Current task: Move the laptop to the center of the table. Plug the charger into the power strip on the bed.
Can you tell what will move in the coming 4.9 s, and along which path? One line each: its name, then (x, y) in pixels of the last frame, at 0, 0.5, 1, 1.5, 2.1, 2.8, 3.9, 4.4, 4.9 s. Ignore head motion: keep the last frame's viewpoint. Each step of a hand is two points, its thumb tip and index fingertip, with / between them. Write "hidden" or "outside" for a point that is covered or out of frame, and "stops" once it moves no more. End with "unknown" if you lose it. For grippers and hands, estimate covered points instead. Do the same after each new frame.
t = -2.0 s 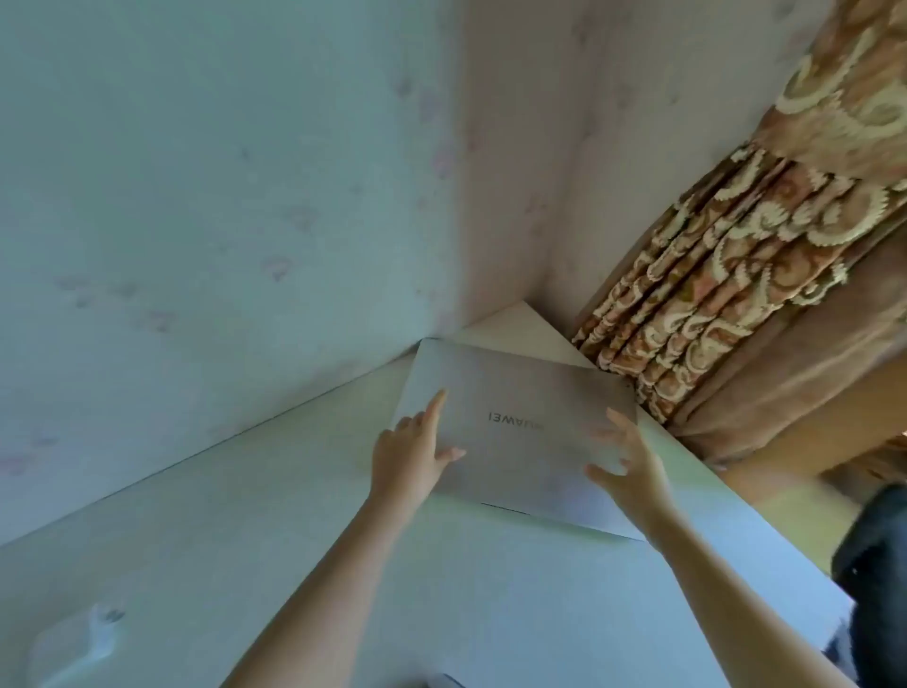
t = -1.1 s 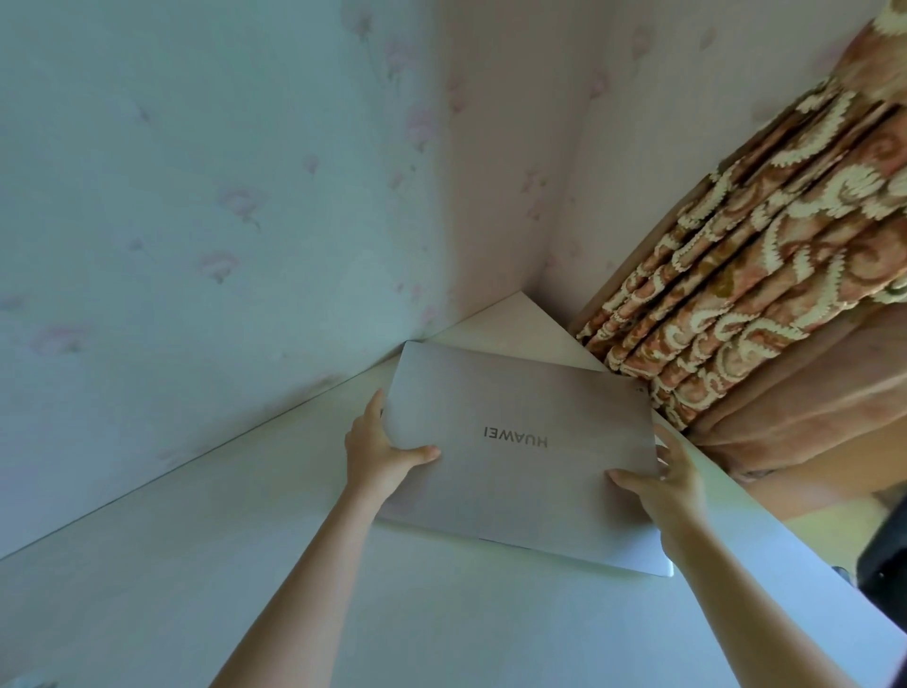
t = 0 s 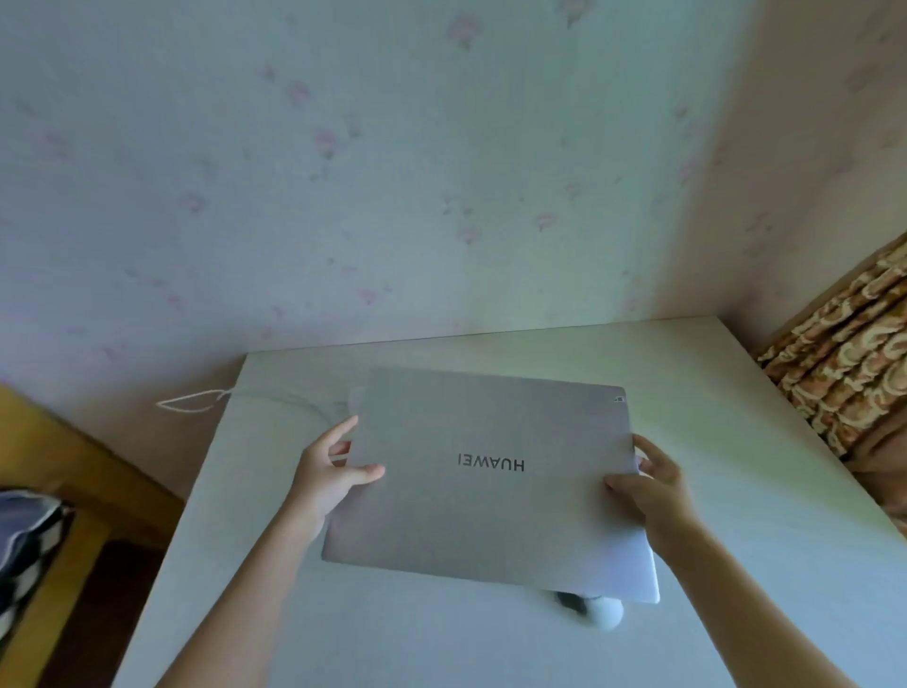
silver Huawei laptop: (492, 475) (344, 588) (368, 604) (374, 582) (374, 582) (374, 582) hidden hidden hidden
white charger with cable: (305, 401) (305, 401) (305, 401) (305, 401) (385, 420) (223, 416) outside outside outside
left hand: (385, 479)/(363, 421) (182, 631)/(160, 572) (179, 631)/(167, 582) (322, 438)/(310, 390) (367, 423)/(377, 384) (194, 416)/(172, 372) outside outside outside
right hand: (604, 490)/(613, 443) (432, 592)/(436, 537) (409, 601)/(422, 564) (364, 460)/(378, 433) (366, 450)/(364, 443) (200, 440)/(178, 412) outside outside outside

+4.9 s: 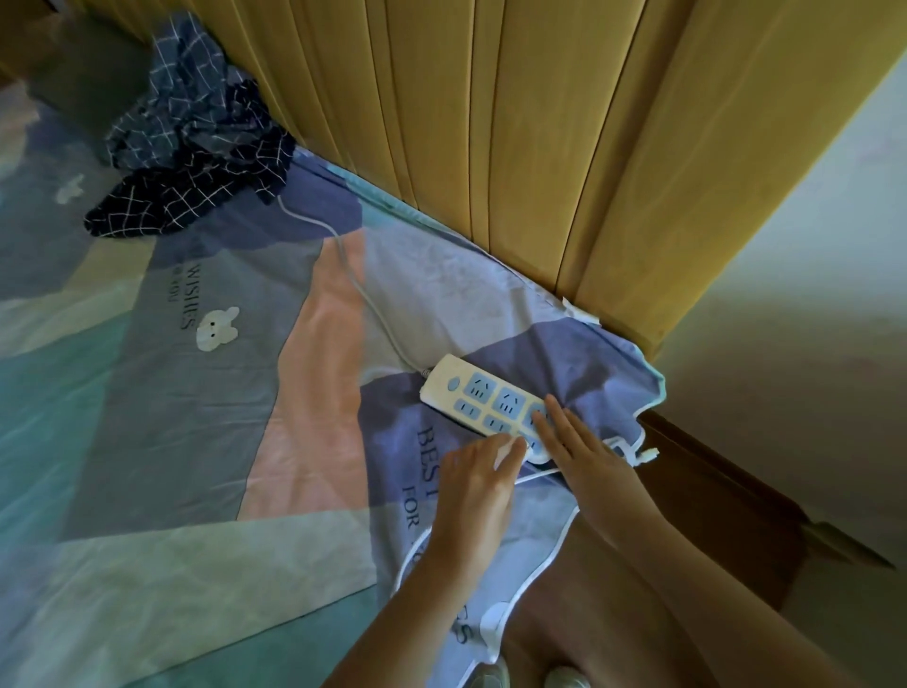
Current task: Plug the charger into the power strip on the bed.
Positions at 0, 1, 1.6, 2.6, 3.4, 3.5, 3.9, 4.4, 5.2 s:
white charger with cable: (503, 457) (508, 456) (518, 466) (514, 441) (511, 448) (504, 455) (517, 453) (526, 446) (517, 458)
left hand: (506, 488)/(519, 448) (520, 496)/(526, 454) (517, 487)/(529, 448) (520, 448)/(505, 441) (517, 467)/(513, 431) (509, 477)/(507, 441) (518, 462)/(523, 431) (529, 437)/(530, 437) (548, 507)/(538, 468)
right hand: (571, 488)/(542, 415) (572, 499)/(539, 423) (568, 498)/(540, 423) (517, 415)/(507, 422) (551, 412)/(537, 400) (549, 432)/(535, 410) (549, 438)/(536, 413) (542, 483)/(531, 415) (545, 478)/(539, 419)

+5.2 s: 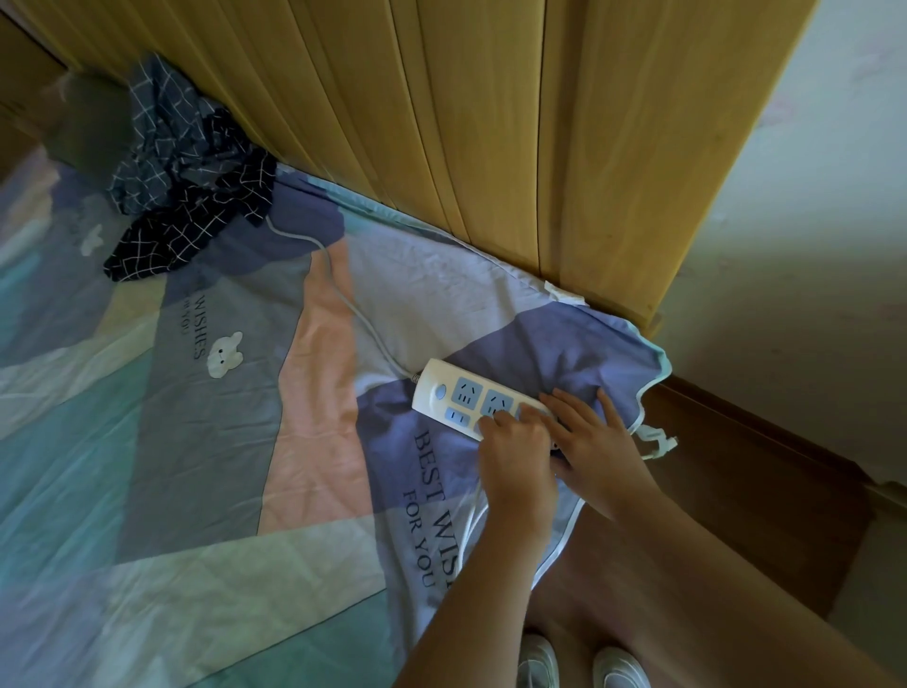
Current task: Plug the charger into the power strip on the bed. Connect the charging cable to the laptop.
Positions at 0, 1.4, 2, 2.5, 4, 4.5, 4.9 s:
white charger with cable: (510, 454) (549, 467) outside outside outside outside outside
left hand: (547, 501)/(532, 463) (625, 502)/(612, 505) unknown
right hand: (547, 469)/(532, 411) (722, 550)/(729, 499) unknown

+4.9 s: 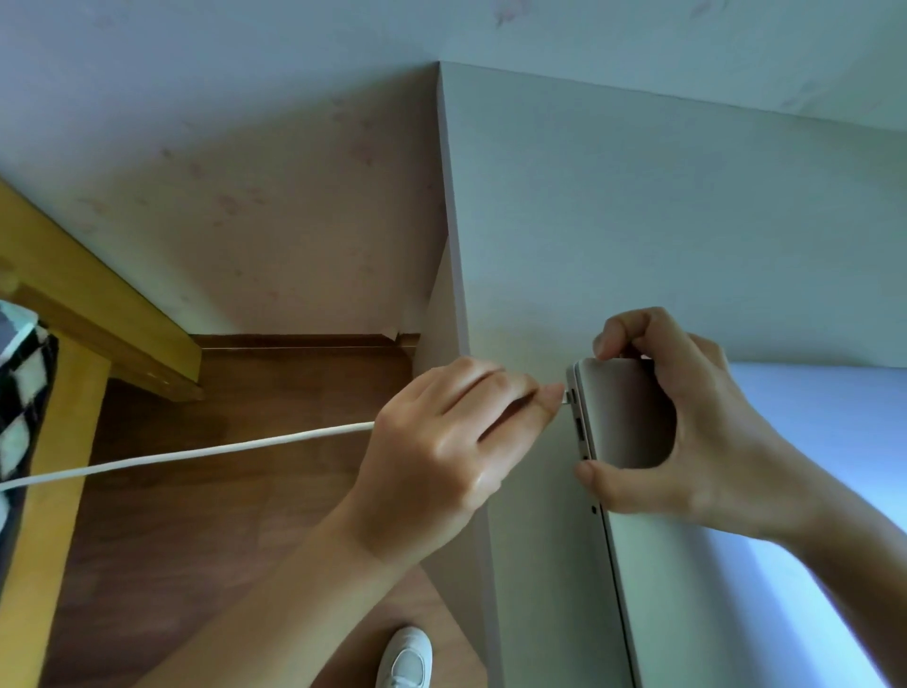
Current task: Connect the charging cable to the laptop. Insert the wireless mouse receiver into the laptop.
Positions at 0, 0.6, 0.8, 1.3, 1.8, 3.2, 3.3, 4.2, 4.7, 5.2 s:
silver Huawei laptop: (765, 546) (753, 547) (751, 549) (740, 543) (779, 517) (779, 517) (779, 517) (779, 517) (811, 525) (845, 511)
white charger with cable: (371, 426) (368, 414) (371, 418) (379, 407) (331, 396) stops
left hand: (533, 386)/(535, 384) (524, 375)/(522, 375) (527, 381)/(525, 384) (532, 361)/(519, 384) (547, 398)/(541, 383) outside outside outside outside outside
right hand: (587, 481)/(594, 361) (582, 473)/(594, 363) (580, 474)/(593, 366) (558, 449)/(586, 362) (581, 458)/(598, 362) outside outside outside outside outside

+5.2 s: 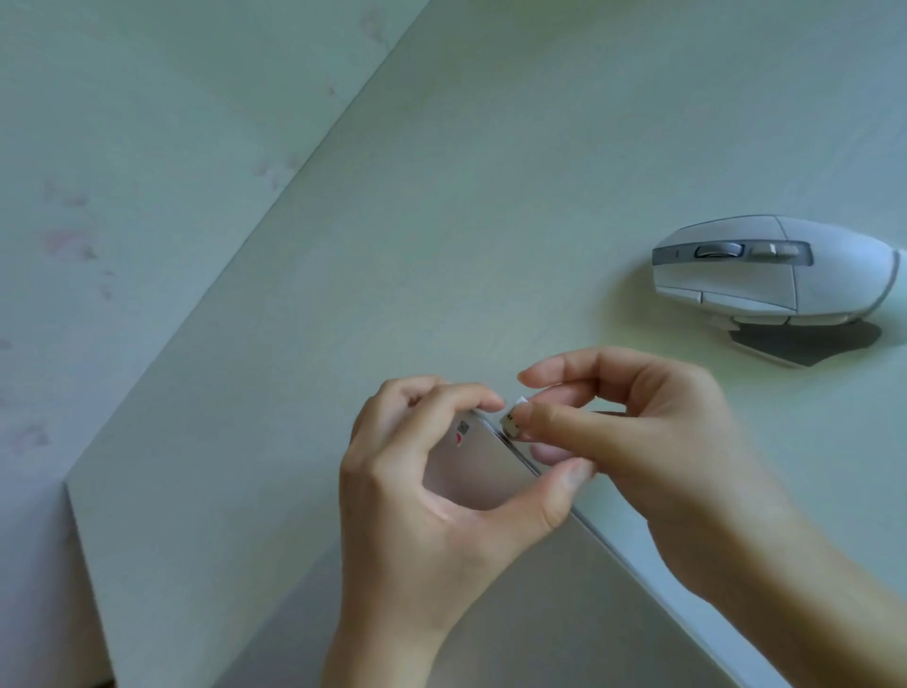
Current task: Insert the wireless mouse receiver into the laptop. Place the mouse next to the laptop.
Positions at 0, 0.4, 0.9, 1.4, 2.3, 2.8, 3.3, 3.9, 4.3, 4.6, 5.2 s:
silver Huawei laptop: (496, 617) (503, 625) (492, 633) outside stops
small USB mouse receiver: (514, 420) (531, 450) (524, 448) (520, 451) (510, 460) (510, 460) hidden hidden hidden hidden hidden
white wireless mouse: (782, 287) (782, 287) (782, 287) (782, 287) (782, 287) (731, 295) (629, 433) (671, 487) (671, 483) (662, 475) (598, 441)
left hand: (576, 459)/(511, 409) (605, 457)/(520, 393) (583, 440)/(508, 394) (557, 526)/(490, 405) (545, 531)/(490, 424) (540, 524)/(490, 427) (541, 522)/(487, 424) (710, 496)/(526, 307) (710, 443)/(573, 318) (656, 409)/(574, 308) (551, 501)/(500, 438)
right hand: (512, 426)/(520, 395) (528, 459)/(530, 437) (538, 453)/(530, 434) (523, 517)/(514, 441) (607, 425)/(601, 362) (686, 331)/(667, 269) (600, 467)/(565, 395) (642, 410)/(577, 379) (644, 411)/(607, 401) (643, 400)/(565, 372) (574, 487)/(571, 415)

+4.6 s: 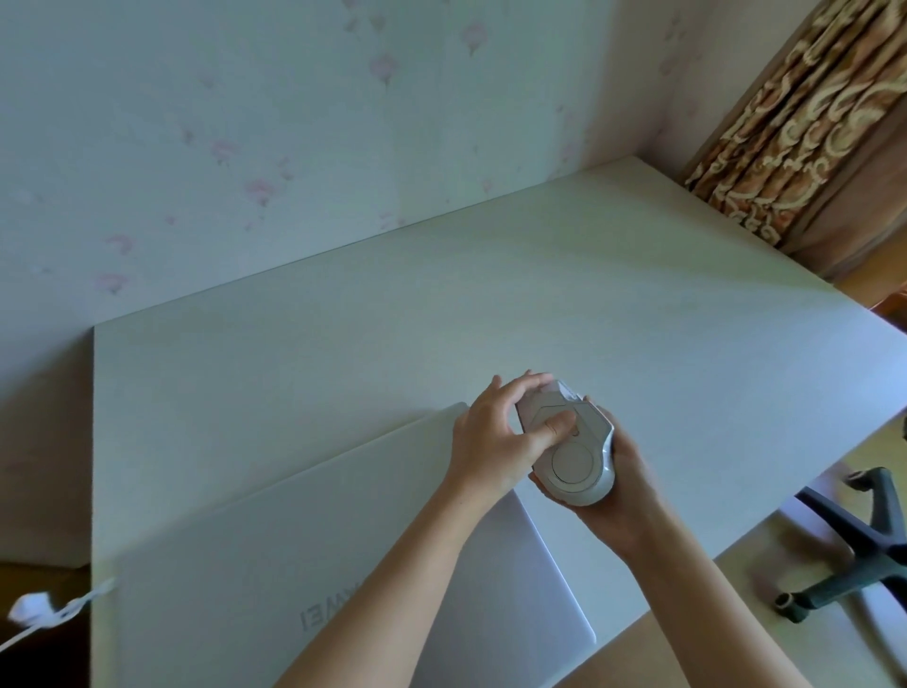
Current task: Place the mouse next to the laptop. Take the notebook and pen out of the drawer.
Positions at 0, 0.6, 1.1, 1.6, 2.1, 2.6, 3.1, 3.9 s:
white wireless mouse: (567, 443) (531, 444) (533, 449) (543, 467) (543, 467) (543, 467) hidden hidden
left hand: (576, 413)/(556, 372) (498, 464)/(476, 430) (472, 486)/(468, 460) (417, 580)/(406, 507) unknown
right hand: (573, 408)/(540, 397) (508, 466)/(521, 430) (520, 490)/(530, 447) (542, 551)/(535, 499) unknown

